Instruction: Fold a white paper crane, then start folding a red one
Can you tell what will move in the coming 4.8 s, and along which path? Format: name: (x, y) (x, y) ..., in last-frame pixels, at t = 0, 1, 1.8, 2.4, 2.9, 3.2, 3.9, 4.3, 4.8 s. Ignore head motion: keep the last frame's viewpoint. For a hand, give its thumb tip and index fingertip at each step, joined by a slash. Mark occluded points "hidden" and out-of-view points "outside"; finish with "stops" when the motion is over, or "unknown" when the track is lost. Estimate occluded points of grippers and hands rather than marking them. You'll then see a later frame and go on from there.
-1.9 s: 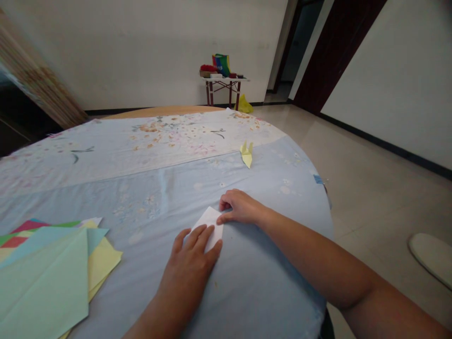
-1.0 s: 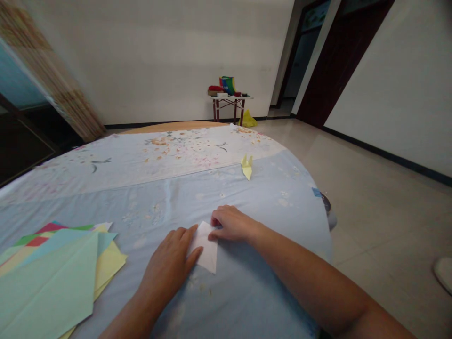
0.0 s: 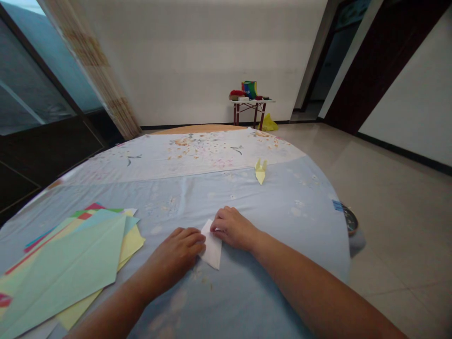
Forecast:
left hand: (195, 253)/(205, 255) (205, 242)/(210, 225) (203, 235)/(206, 241) (203, 243)/(206, 244) (197, 248)/(203, 250) (203, 241)/(204, 243) (205, 240)/(204, 233) (206, 266)/(212, 243) (202, 274)/(208, 245)
right hand: (214, 235)/(212, 232) (209, 254)/(215, 235) (207, 248)/(210, 238) (206, 246)/(209, 243) (217, 237)/(207, 230) (217, 238)/(208, 231) (206, 238)/(209, 231) stops

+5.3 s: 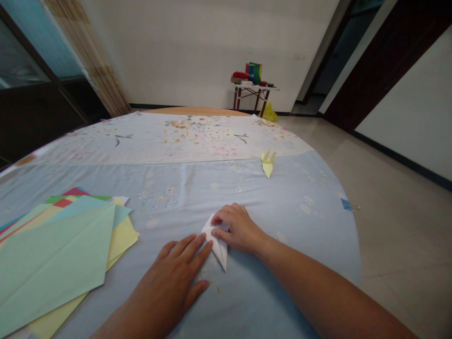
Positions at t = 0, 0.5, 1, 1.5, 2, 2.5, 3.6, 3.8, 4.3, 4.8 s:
left hand: (204, 282)/(214, 247) (205, 280)/(216, 246) (207, 277)/(215, 246) (211, 272)/(217, 246) (219, 255)/(216, 249) (219, 254)/(215, 249) (220, 256)/(216, 248) (222, 259)/(216, 244) (221, 268)/(213, 238) (231, 311)/(225, 269)
right hand: (213, 234)/(214, 226) (215, 230)/(213, 226) (221, 235)/(213, 225) (222, 235)/(214, 225) (222, 234)/(214, 225) (222, 235)/(214, 225) (223, 234)/(214, 225) (223, 234)/(214, 225) (217, 254)/(214, 225) (215, 251)/(213, 226)

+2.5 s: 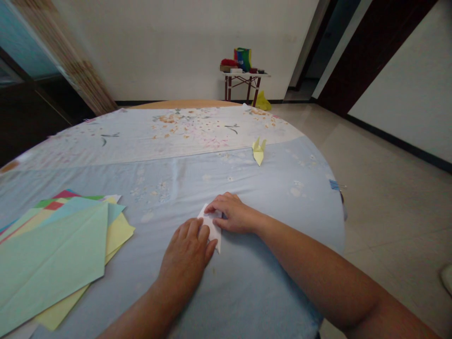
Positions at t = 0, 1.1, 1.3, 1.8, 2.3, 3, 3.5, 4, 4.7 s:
left hand: (213, 240)/(209, 237) (213, 242)/(209, 236) (215, 244)/(210, 232) (214, 253)/(206, 226) (225, 288)/(218, 253) (228, 291)/(221, 253) (229, 294)/(221, 256) (223, 288)/(222, 258) (208, 221)/(205, 222)
right hand: (215, 223)/(207, 215) (215, 222)/(206, 215) (215, 222)/(206, 214) (210, 240)/(207, 215) (208, 238)/(205, 215) (197, 228)/(193, 192) (197, 234)/(191, 199) (209, 208)/(220, 206) (212, 219)/(218, 209)

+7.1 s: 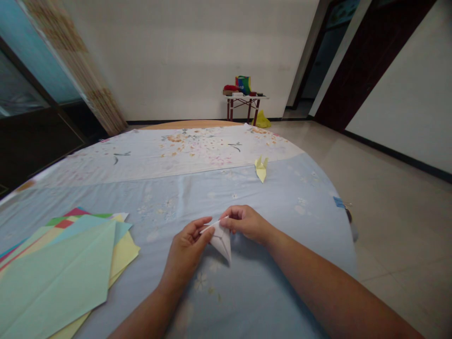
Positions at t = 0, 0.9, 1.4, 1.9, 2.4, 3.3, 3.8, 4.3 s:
left hand: (215, 229)/(212, 221) (212, 227)/(212, 227) (215, 227)/(214, 230) (207, 225)/(212, 226) (207, 224)/(208, 223) (210, 225)/(210, 218) (215, 228)/(212, 219) (219, 230)/(212, 220)

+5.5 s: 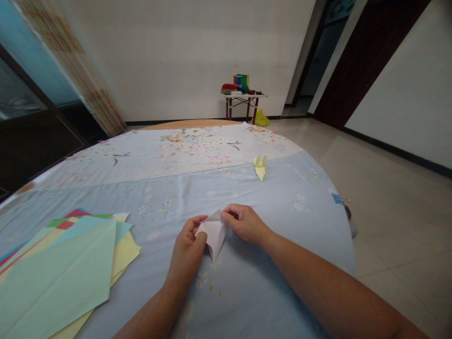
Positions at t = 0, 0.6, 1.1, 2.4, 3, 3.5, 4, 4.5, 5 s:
white origami paper: (214, 234) (212, 235) (209, 234) (214, 228) (219, 230) (223, 244) (226, 243) (219, 234) (218, 237)
left hand: (207, 234)/(207, 219) (203, 228)/(200, 223) (200, 223)/(192, 219) (210, 229)/(208, 214) (214, 225)/(219, 228) (220, 231)/(226, 237) (220, 229)/(221, 246) (212, 225)/(216, 223) (214, 232)/(215, 222)
right hand: (222, 215)/(221, 221) (226, 229)/(216, 212) (225, 240)/(215, 228) (228, 221)/(227, 225) (226, 212)/(225, 218) (220, 226)/(220, 223) (224, 215)/(223, 215) (226, 225)/(225, 223) (225, 225)/(228, 229)

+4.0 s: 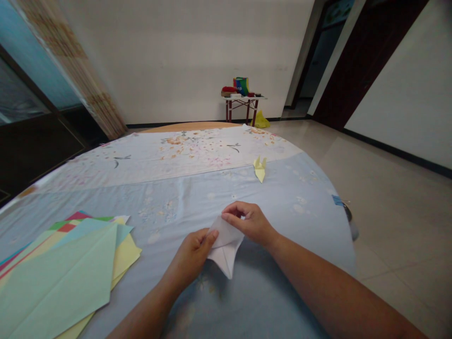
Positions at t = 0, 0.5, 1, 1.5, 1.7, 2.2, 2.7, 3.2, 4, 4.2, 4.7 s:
white origami paper: (226, 245) (219, 236) (219, 239) (220, 239) (220, 238) (220, 240) (218, 240) (212, 235) (219, 242) (218, 247) (211, 240)
left hand: (221, 231)/(221, 248) (212, 227)/(217, 225) (215, 234)/(215, 224) (211, 233)/(216, 226) (211, 232)/(215, 226) (214, 228)/(215, 228) (211, 226)/(213, 236) (207, 222)/(211, 228) (209, 223)/(215, 226) (215, 228)/(213, 229) (207, 220)/(206, 226)
right hand: (225, 217)/(223, 217) (226, 227)/(225, 225) (225, 227)/(229, 231) (226, 224)/(228, 230) (228, 223)/(226, 229) (225, 223)/(231, 228) (222, 226)/(221, 223) (224, 214)/(218, 220) (215, 228)/(214, 226) (212, 234)/(212, 229) (217, 228)/(216, 229)

